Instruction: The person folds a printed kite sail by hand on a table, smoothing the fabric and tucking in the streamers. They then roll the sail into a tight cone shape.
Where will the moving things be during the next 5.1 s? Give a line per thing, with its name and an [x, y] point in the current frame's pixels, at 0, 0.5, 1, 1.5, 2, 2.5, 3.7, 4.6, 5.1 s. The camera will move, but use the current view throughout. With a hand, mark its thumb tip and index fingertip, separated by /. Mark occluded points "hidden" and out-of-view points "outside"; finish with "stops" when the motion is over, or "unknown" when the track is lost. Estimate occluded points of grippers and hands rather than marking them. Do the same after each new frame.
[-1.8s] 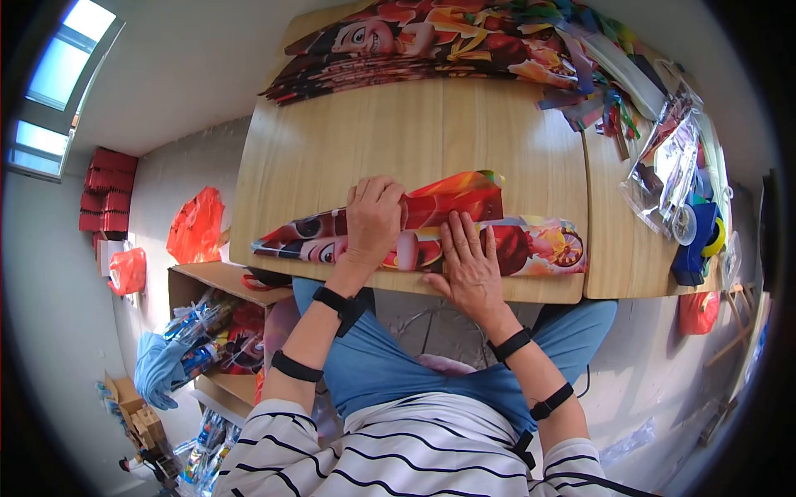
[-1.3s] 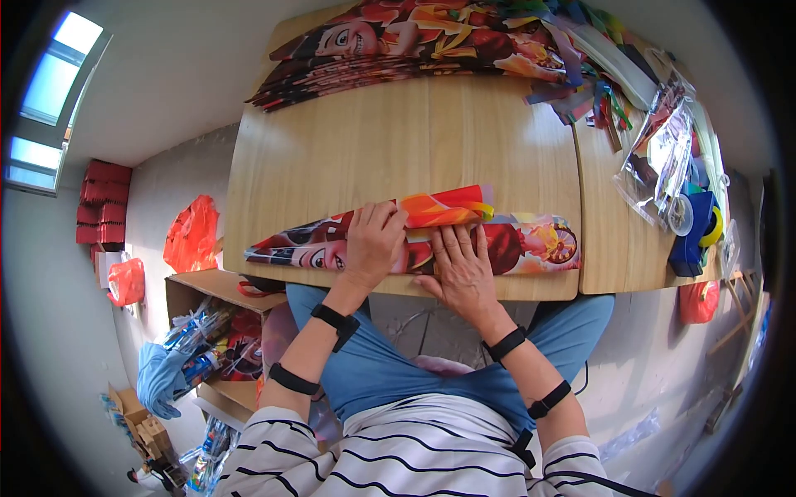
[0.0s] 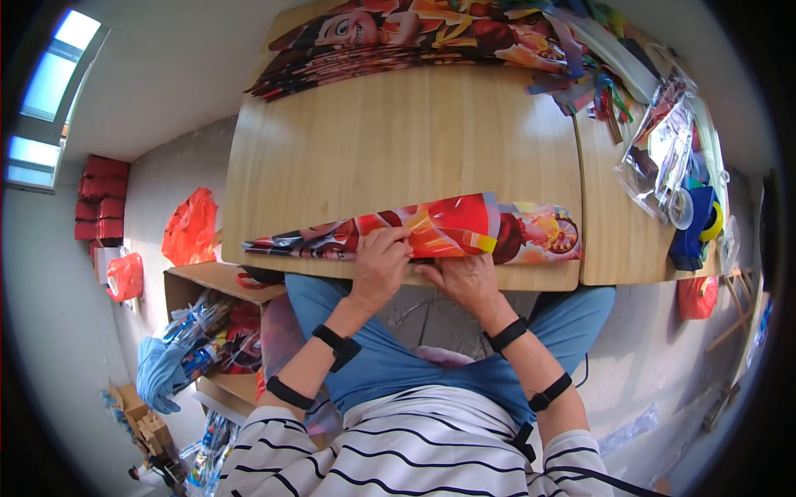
red printed cartoon kite sail: [418, 232] [422, 233] [422, 233] [407, 238] [396, 238] [387, 235] [385, 236] [386, 236] [400, 237]
left hand: [408, 258]/[408, 250] [409, 257]/[407, 251] [408, 258]/[412, 245] [408, 259]/[410, 241] [401, 267]/[403, 237] [326, 267]/[312, 217] [277, 237]/[270, 238] [369, 264]/[356, 223] [414, 278]/[411, 229]
right hand: [417, 271]/[430, 240] [421, 270]/[437, 247] [444, 264]/[457, 225] [397, 277]/[416, 217] [398, 285]/[418, 223] unknown

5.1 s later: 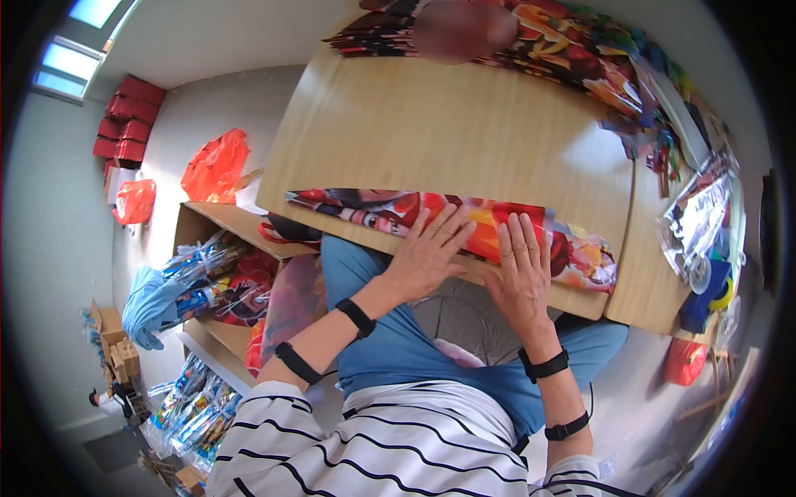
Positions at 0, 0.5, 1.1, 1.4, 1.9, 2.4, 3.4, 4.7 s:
red printed cartoon kite sail: [460, 227] [468, 230] [453, 220] [461, 225] [452, 218] [434, 218] [428, 217] [477, 227]
left hand: [460, 271]/[472, 222] [464, 269]/[479, 227] [468, 254]/[475, 222] [469, 254]/[477, 221] [467, 257]/[474, 219] [326, 200]/[319, 189] [361, 220]/[363, 208] [451, 243]/[461, 226]
right hand: [486, 274]/[507, 225] [530, 276]/[556, 244] [526, 278]/[559, 242] [524, 279]/[559, 244] [455, 288]/[482, 230] [460, 289]/[482, 229] [457, 287]/[480, 228] [498, 293]/[528, 252]

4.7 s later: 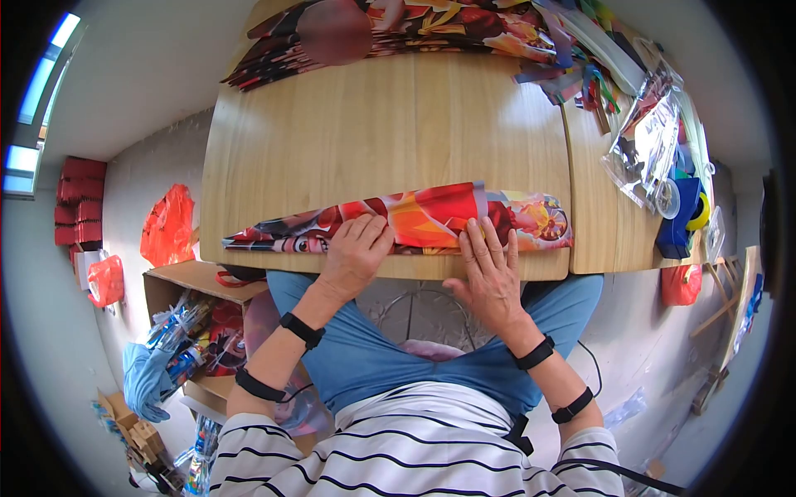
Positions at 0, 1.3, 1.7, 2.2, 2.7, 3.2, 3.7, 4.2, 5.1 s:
red printed cartoon kite sail: [403, 224] [405, 224] [405, 223] [404, 225] [401, 224] [402, 224] [401, 223] [371, 225] [366, 225]
left hand: [382, 247]/[386, 227] [414, 239]/[415, 207] [421, 235]/[421, 216] [437, 234]/[427, 201] [436, 233]/[427, 200] [435, 231]/[427, 202] [445, 229]/[428, 202] [426, 226]/[415, 197] [398, 217]/[385, 189]
right hand: [446, 283]/[464, 233] [537, 234]/[537, 237] [530, 224]/[526, 227] [520, 221]/[509, 217] [486, 233]/[515, 213] [484, 230]/[505, 223] [481, 236]/[498, 219] [450, 244]/[442, 209] [441, 246]/[430, 215]

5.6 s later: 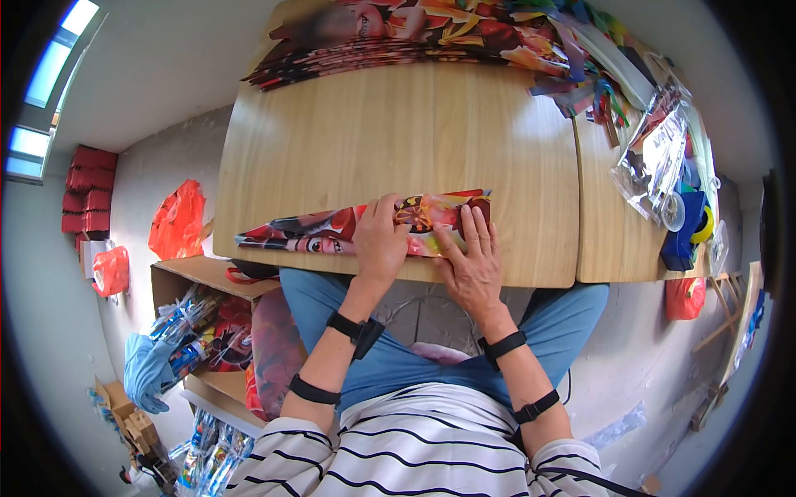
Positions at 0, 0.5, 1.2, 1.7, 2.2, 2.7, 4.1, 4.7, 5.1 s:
left hand: [403, 224]/[397, 199] [440, 255]/[435, 203] [440, 257]/[433, 200] [450, 263]/[442, 203] [449, 262]/[443, 204] [449, 264]/[447, 207] [441, 268]/[448, 224] [425, 259]/[422, 238] [415, 261]/[415, 246]
right hand: [438, 259]/[439, 224] [428, 265]/[438, 221] [451, 244]/[485, 192] [468, 237]/[499, 196] unknown

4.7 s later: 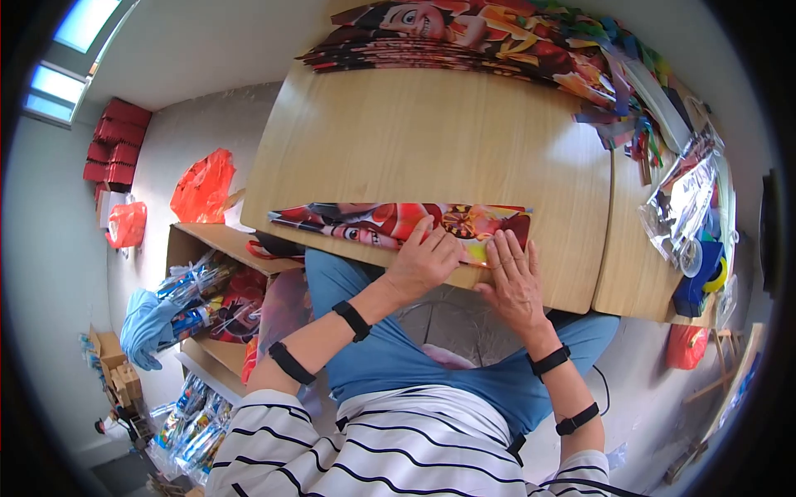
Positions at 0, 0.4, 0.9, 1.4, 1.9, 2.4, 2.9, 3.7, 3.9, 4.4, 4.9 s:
red printed cartoon kite sail: [410, 229] [406, 229] [409, 229] [418, 222] [449, 174] [480, 197] [481, 199] [481, 201] [481, 202] [496, 136] [443, 215]
left hand: [454, 263]/[456, 242] [445, 263]/[447, 248] [438, 258]/[440, 245] [438, 251]/[439, 240] [397, 246]/[382, 220] [458, 277]/[458, 269] [465, 278]/[467, 275] [469, 287]/[468, 275] [471, 286]/[468, 275] [445, 256]/[441, 246] [440, 219]/[442, 204]
right hand: [478, 288]/[492, 240] [480, 279]/[491, 239] [480, 274]/[492, 240] [491, 255]/[492, 236] [508, 243]/[500, 245] [516, 251]/[507, 250] [516, 250]/[507, 251] [517, 249]/[506, 250] [517, 249]/[507, 250] [529, 229]/[534, 232] [509, 254]/[508, 225]

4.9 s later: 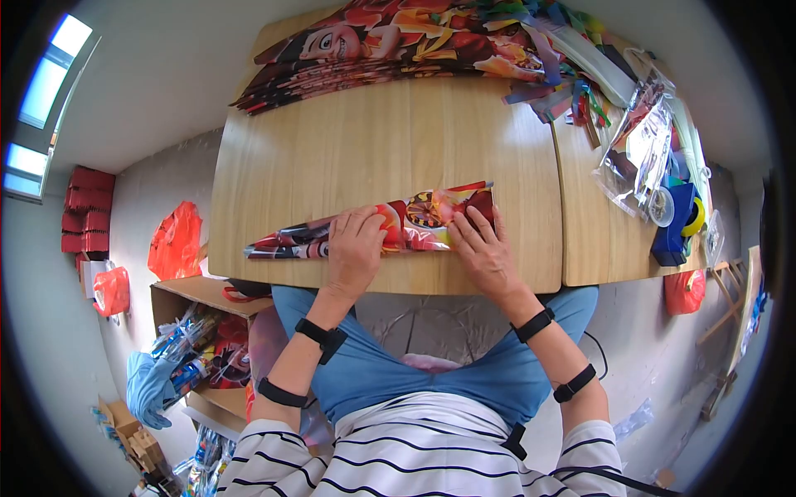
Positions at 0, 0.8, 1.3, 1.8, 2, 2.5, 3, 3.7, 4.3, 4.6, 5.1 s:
red printed cartoon kite sail: [386, 229] [426, 224] [433, 222] [436, 221] [436, 219] [435, 221] [434, 223] [441, 197] [415, 186] [406, 185] [394, 183]
left hand: [382, 233]/[380, 219] [403, 250]/[384, 224] [405, 256]/[386, 222] [407, 252]/[388, 224] [408, 251]/[390, 223] [410, 251]/[392, 222] [387, 220]/[386, 209] [415, 209]/[423, 179] [348, 126]/[353, 117] [355, 138]/[355, 123] [415, 267]/[426, 229]
right hand: [462, 251]/[453, 224] [534, 242]/[531, 255] [506, 255]/[511, 247] [500, 253]/[506, 241] [492, 256]/[500, 239] [475, 263]/[486, 243] [472, 266]/[483, 230] [473, 267]/[482, 230] [472, 269]/[480, 231] [473, 269]/[481, 231] [470, 263]/[481, 223]

